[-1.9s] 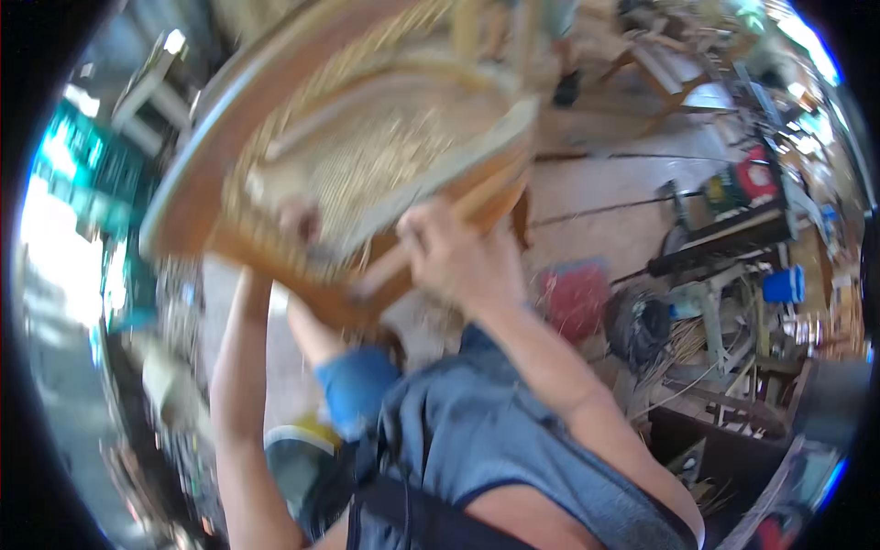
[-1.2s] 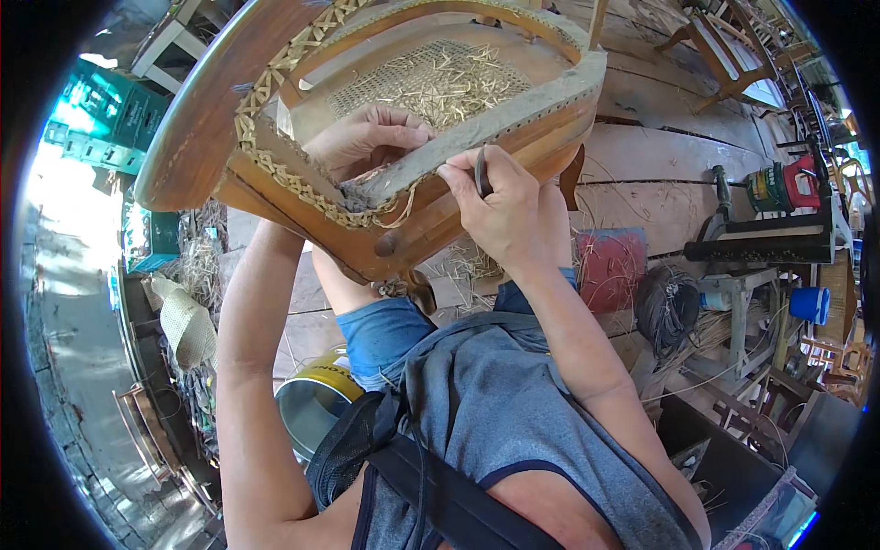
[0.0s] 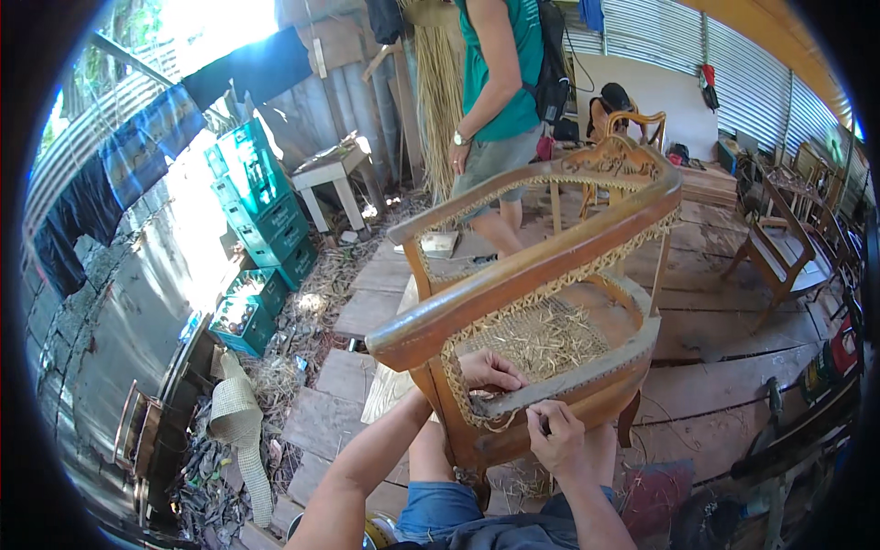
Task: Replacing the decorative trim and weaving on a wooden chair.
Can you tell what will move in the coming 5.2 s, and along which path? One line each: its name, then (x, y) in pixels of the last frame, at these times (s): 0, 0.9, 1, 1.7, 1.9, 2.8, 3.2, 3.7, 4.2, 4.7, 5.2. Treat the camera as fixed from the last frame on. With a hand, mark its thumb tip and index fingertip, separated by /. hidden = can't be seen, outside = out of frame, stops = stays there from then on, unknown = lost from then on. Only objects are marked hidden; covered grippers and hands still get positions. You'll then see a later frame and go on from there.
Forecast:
wooden armchair with cane seat: (536, 330) (505, 342) (509, 348) (510, 361) (511, 360) (512, 360) (515, 361) (513, 363) (513, 361) (514, 362) (508, 353)
small knife with pale blue handle: (545, 423) (586, 452) (567, 472) (555, 426) (539, 434) (546, 436) (532, 419) (538, 419) (584, 407) (528, 430) (536, 434)
left hand: (516, 385)/(525, 383) (508, 376)/(515, 374) (511, 373)/(518, 375) (490, 364)/(496, 364) (507, 384)/(521, 381) (516, 383)/(526, 385) (507, 381)/(521, 378) (505, 376)/(516, 377) (502, 379)/(514, 375) (498, 382)/(508, 377) (447, 353)/(458, 348)
right hand: (531, 414)/(537, 409) (585, 415)/(572, 419) (563, 446)/(552, 451) (534, 428)/(541, 415) (528, 427)/(538, 403) (530, 430)/(535, 404) (529, 411)/(535, 406) (517, 412)/(529, 410) (550, 398)/(558, 393) (514, 416)/(516, 411) (512, 423)/(523, 419)

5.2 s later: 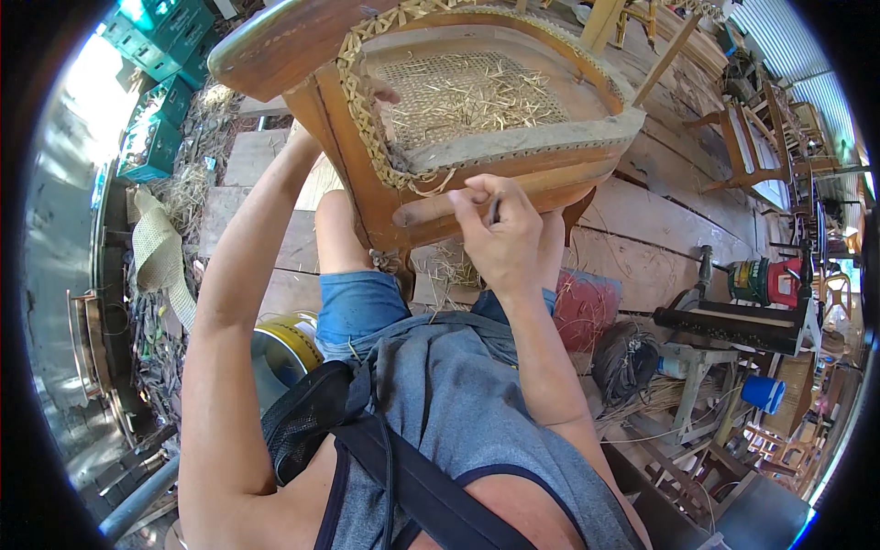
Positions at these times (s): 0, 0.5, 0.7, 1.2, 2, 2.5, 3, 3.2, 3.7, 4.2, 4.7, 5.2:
small knife with pale blue handle: (492, 210) (482, 194) (485, 211) (479, 219) (489, 210) (480, 223) (532, 226) (506, 210) (494, 223) (474, 221) (450, 193) (450, 214)
left hand: (377, 101)/(393, 96) (437, 128)/(453, 129) (443, 129)/(456, 126) (450, 135)/(457, 131) (433, 121)/(450, 118) (441, 136)/(453, 132) (433, 122)/(435, 122) (442, 135)/(440, 144) (446, 140)/(428, 152) (444, 142)/(435, 151) (431, 138)/(434, 137) (419, 134)/(421, 134)
right hand: (462, 190)/(475, 188) (471, 175)/(471, 164) (468, 189)/(465, 174) (466, 195)/(463, 179) (463, 181)/(467, 161) (467, 190)/(462, 171) (514, 194)/(511, 173) (485, 181)/(485, 157) (468, 206)/(473, 204) (469, 223)/(461, 229) (450, 185)/(448, 214) (453, 169)/(432, 208)

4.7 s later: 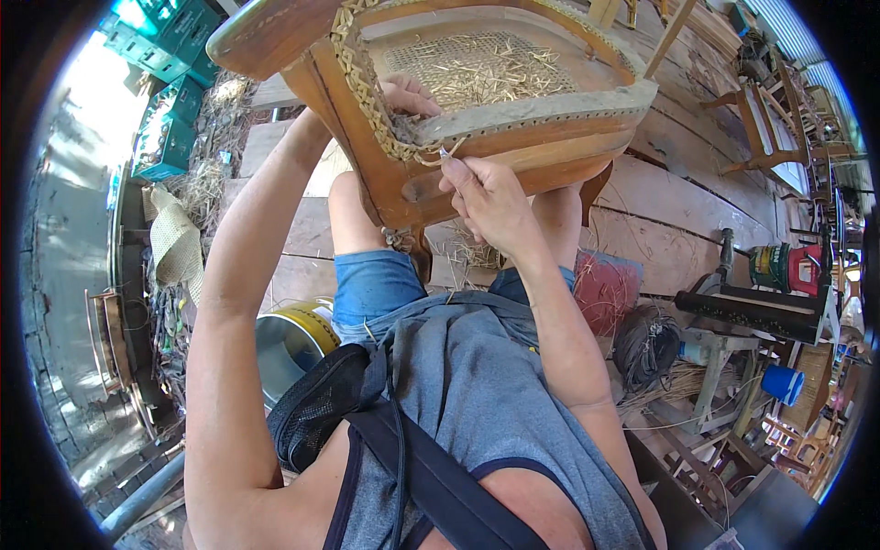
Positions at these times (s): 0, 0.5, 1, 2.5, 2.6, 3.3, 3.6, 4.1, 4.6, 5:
wooden armchair with cane seat: (458, 85) (461, 85) (461, 87) (497, 64) (488, 59) (455, 47) (506, 51) (484, 47) (483, 76) (486, 86)
small knife with pale blue handle: (451, 168) (450, 188) (465, 222) (461, 179) (475, 175) hidden hidden hidden (507, 170) (498, 176)
loose strand of old cane: (439, 161) (428, 161) (424, 189) hidden hidden hidden hidden hidden hidden hidden
left hand: (428, 115)/(432, 114) (416, 112)/(419, 112) (415, 109)/(424, 111) (385, 112)/(385, 121) (376, 108)/(378, 116) (360, 63)/(365, 82) (384, 68)/(390, 75) (317, 73)/(390, 74) (411, 91)/(446, 95) (437, 137)/(459, 115)
right hand: (449, 159)/(451, 190) (450, 142)/(432, 183) (441, 213)/(455, 226) (454, 131)/(449, 158) (467, 175)/(462, 199) (577, 217)/(580, 220) (548, 224)/(554, 223) (594, 192)/(598, 188) (475, 152)/(484, 143) (476, 155)/(485, 155)

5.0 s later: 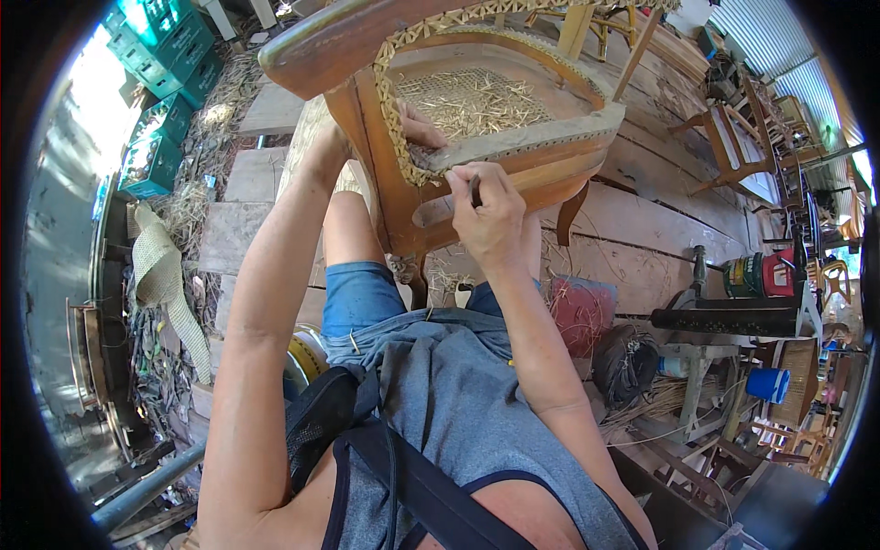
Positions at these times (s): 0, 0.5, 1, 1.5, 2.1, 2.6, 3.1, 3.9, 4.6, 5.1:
wooden armchair with cane seat: (465, 114) (458, 125) (454, 128) stops
small knife with pale blue handle: (476, 191) (496, 209) (482, 211) (465, 223) (488, 208) (488, 226) (492, 231) (464, 211) (511, 214) (469, 257)
left hand: (420, 159)/(440, 141) (434, 151)/(433, 153) (432, 166)/(436, 169) (387, 128)/(389, 126) (437, 163)/(433, 167) (428, 167)/(427, 168) (417, 160)/(430, 151) (404, 160)/(411, 159) (407, 169)/(417, 164) (380, 169)/(398, 160)
right hand: (456, 173)/(464, 173) (473, 194)/(475, 187) (454, 200)/(464, 197) (449, 206)/(451, 191) (453, 190)/(458, 193) (457, 194)/(462, 201) (459, 222)/(462, 218) (440, 204)/(453, 204) (479, 212)/(485, 216) (463, 226)/(455, 235)

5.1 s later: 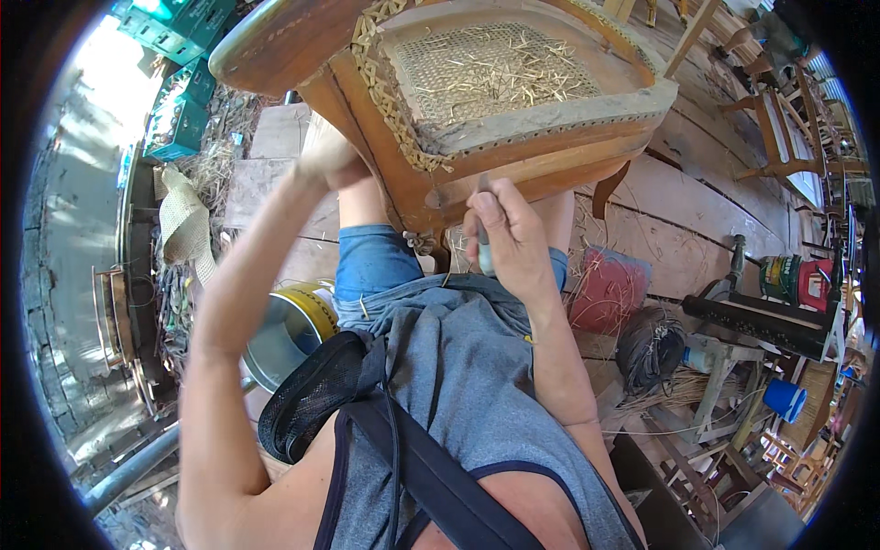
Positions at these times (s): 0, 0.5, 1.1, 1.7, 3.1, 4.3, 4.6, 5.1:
wooden armchair with cane seat: (467, 85) (476, 78) (470, 61) (468, 37) (467, 27) (471, 32) (463, 26) (481, 29)
small knife with pale blue handle: (484, 231) (451, 155) (543, 105) (435, 116) (440, 29) (448, 32) (432, 54) (435, 43)
left hand: (389, 129)/(412, 118) (332, 106)/(371, 82) (343, 64)/(399, 50) (320, 11)/(375, 12) (366, 70)/(381, 83) (370, 81)/(380, 98) (367, 84)/(376, 101) (375, 94)/(383, 108)
right hand: (480, 196)/(470, 205) (431, 177)/(461, 168) (542, 76)/(521, 64) (431, 95)/(419, 114) (450, 19)/(470, 11) (431, 45)/(466, 26) (434, 56)/(462, 36) (407, 30)/(430, 38)

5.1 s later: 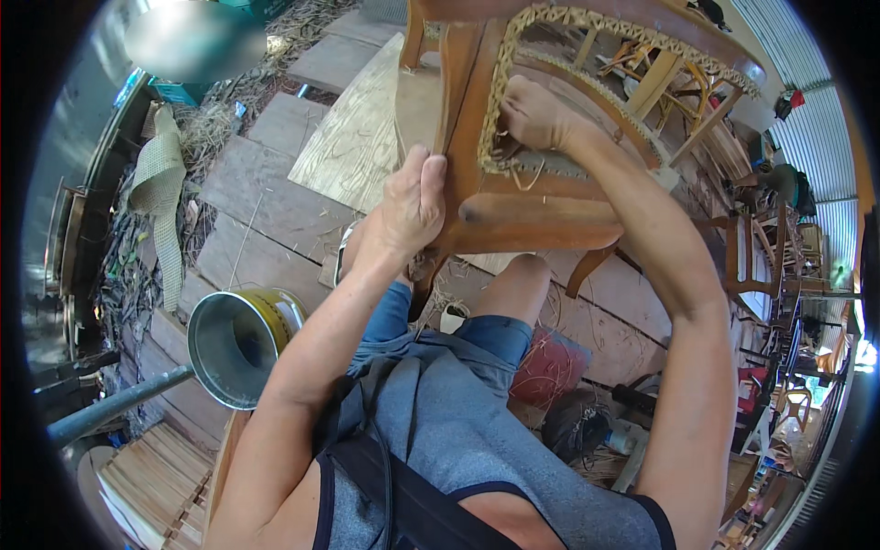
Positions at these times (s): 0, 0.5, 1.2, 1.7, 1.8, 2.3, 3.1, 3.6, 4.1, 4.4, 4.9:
wooden armchair with cane seat: (553, 137) (549, 121) (544, 123) (538, 121) (538, 120) (545, 135) (557, 131) (551, 133) (549, 124) (547, 122) (552, 115)
small knife with pale blue handle: (503, 126) (497, 146) (479, 146) (533, 210) (480, 245) (449, 171) (530, 156) (535, 145) (527, 144) (524, 134) (546, 80)
left hand: (438, 156)/(434, 169) (444, 130)/(440, 146) (436, 132)/(442, 147) (424, 118)/(440, 126) (413, 98)/(442, 106) outside outside outside outside outside outside
right hand: (487, 105)/(498, 117) (491, 158)/(515, 157) (476, 157)/(508, 154) (528, 179)/(507, 185) (485, 213)/(460, 216) (454, 167)/(434, 182) (556, 159)/(557, 149) (549, 148)/(553, 148) (534, 150)/(542, 153) (539, 143)/(552, 149) (524, 110)/(536, 103)

